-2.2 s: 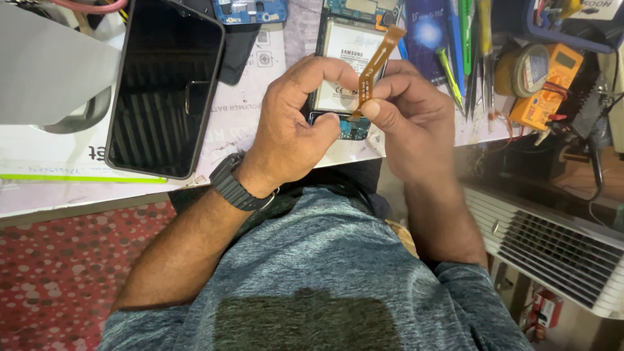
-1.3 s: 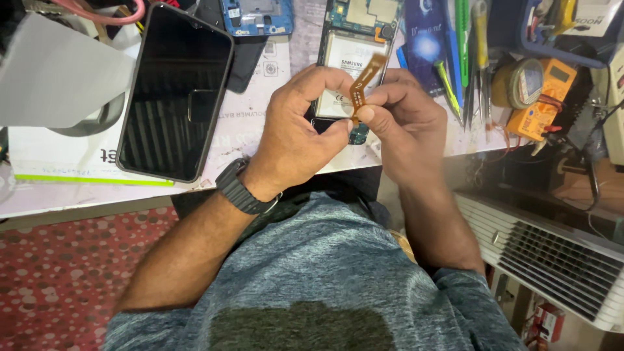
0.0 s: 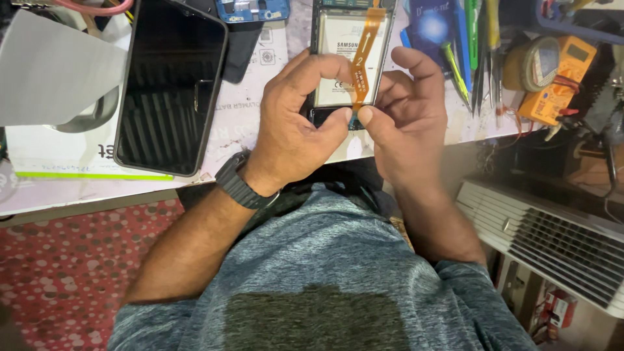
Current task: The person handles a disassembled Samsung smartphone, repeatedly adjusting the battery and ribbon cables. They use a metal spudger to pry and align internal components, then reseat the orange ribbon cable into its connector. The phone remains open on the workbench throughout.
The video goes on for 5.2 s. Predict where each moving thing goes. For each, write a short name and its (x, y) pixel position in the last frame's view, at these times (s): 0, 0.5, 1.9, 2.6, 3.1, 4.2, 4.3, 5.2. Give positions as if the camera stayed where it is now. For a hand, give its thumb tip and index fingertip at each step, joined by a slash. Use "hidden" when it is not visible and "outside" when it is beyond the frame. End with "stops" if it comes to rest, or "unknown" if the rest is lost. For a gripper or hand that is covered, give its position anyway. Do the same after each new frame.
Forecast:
orange ribbon cable: (360, 61) (353, 62) (357, 54) (351, 56) (348, 58) (358, 55) (359, 52) (351, 59)
left hand: (346, 110)/(350, 78) (347, 106)/(346, 80) (338, 113)/(312, 19) (353, 111)/(300, 9) (349, 111)/(303, 12) (353, 112)/(300, 14) (352, 112)/(298, 13) (354, 114)/(305, 8)
right hand: (363, 111)/(399, 58) (364, 114)/(393, 63) (369, 111)/(397, 59) (366, 114)/(395, 62) (365, 123)/(394, 63) (367, 117)/(402, 70) (367, 119)/(400, 71) (363, 119)/(396, 65)

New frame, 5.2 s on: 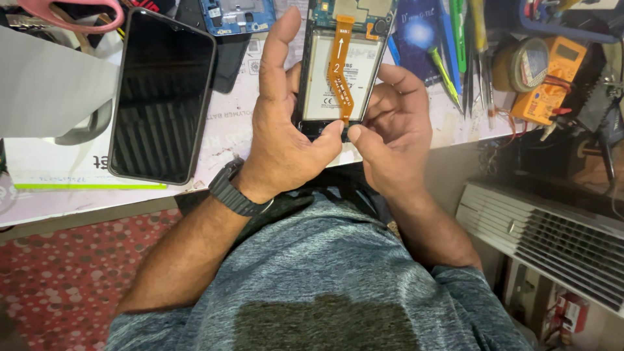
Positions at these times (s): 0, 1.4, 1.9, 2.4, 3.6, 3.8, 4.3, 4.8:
opened Samsung phone with exposed white battery: (344, 59) (346, 64) (348, 61) (355, 66) (352, 55) (357, 60) (355, 62) (353, 73)
orange ribbon cable: (336, 68) (338, 75) (342, 71) (348, 80) (344, 74) (348, 80) (347, 84) (348, 90)
left hand: (342, 121)/(285, 24) (343, 123)/(292, 31) (333, 119)/(286, 21) (336, 125)/(290, 25) (325, 117)/(282, 23) (325, 122)/(296, 27) (327, 112)/(323, 48) (330, 107)/(332, 59)
right hand: (352, 125)/(382, 72) (348, 123)/(377, 76) (354, 121)/(380, 69) (348, 121)/(378, 64) (345, 121)/(370, 69) (346, 128)/(372, 73) (353, 137)/(369, 81) (353, 135)/(362, 84)

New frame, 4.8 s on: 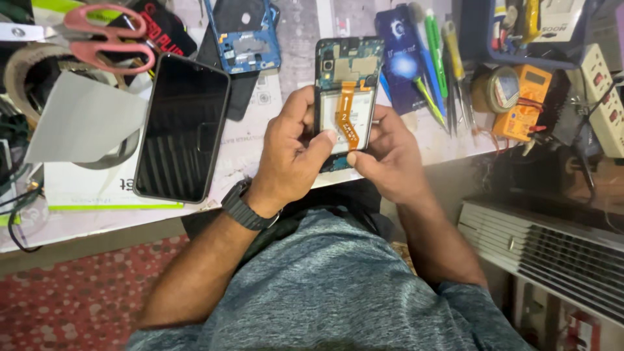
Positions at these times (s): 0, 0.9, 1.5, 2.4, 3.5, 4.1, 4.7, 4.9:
opened Samsung phone with exposed white battery: (347, 102) (349, 109) (343, 112) (338, 103) (320, 95) (342, 106) (398, 93) (395, 95)
orange ribbon cable: (343, 117) (341, 123) (338, 120) (335, 111) (319, 100) (336, 110) (390, 96) (387, 97)
left hand: (329, 131)/(330, 92) (329, 137)/(335, 101) (327, 133)/(327, 105) (327, 125)/(321, 94) (317, 117)/(306, 81) (333, 122)/(322, 72) (340, 139)/(334, 125) (338, 139)/(334, 126)
right hand: (349, 155)/(355, 112) (360, 161)/(362, 108) (362, 163)/(358, 108) (370, 133)/(386, 112) (358, 145)/(364, 118) (362, 129)/(350, 108) (375, 123)/(379, 101) (374, 124)/(372, 108)

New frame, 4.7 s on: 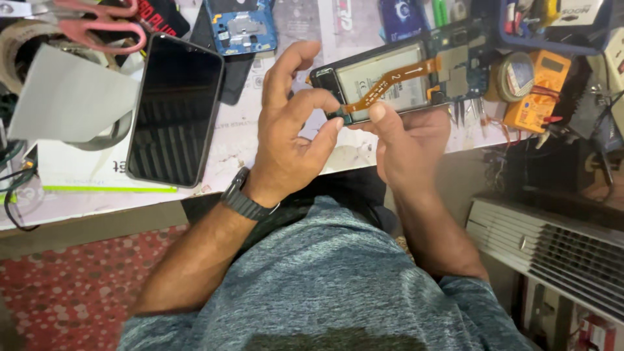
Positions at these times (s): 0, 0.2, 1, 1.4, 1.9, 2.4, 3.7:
opened Samsung phone with exposed white battery: (402, 74) (399, 76) (393, 77) (391, 79) (381, 77) (378, 77) (328, 66)
orange ribbon cable: (393, 77) (390, 79) (384, 81) (381, 80) (379, 83) (377, 88) (295, 172)
left hand: (339, 123)/(332, 108) (337, 124)/(332, 109) (335, 121)/(326, 118) (332, 120)/(325, 118) (328, 120)/(319, 113) (333, 120)/(319, 119) (313, 94)/(285, 46)
right hand: (376, 107)/(382, 83) (375, 108)/(374, 91) (372, 107)/(375, 85) (368, 106)/(380, 78) (347, 116)/(383, 74) (345, 117)/(382, 78) (346, 106)/(373, 47)

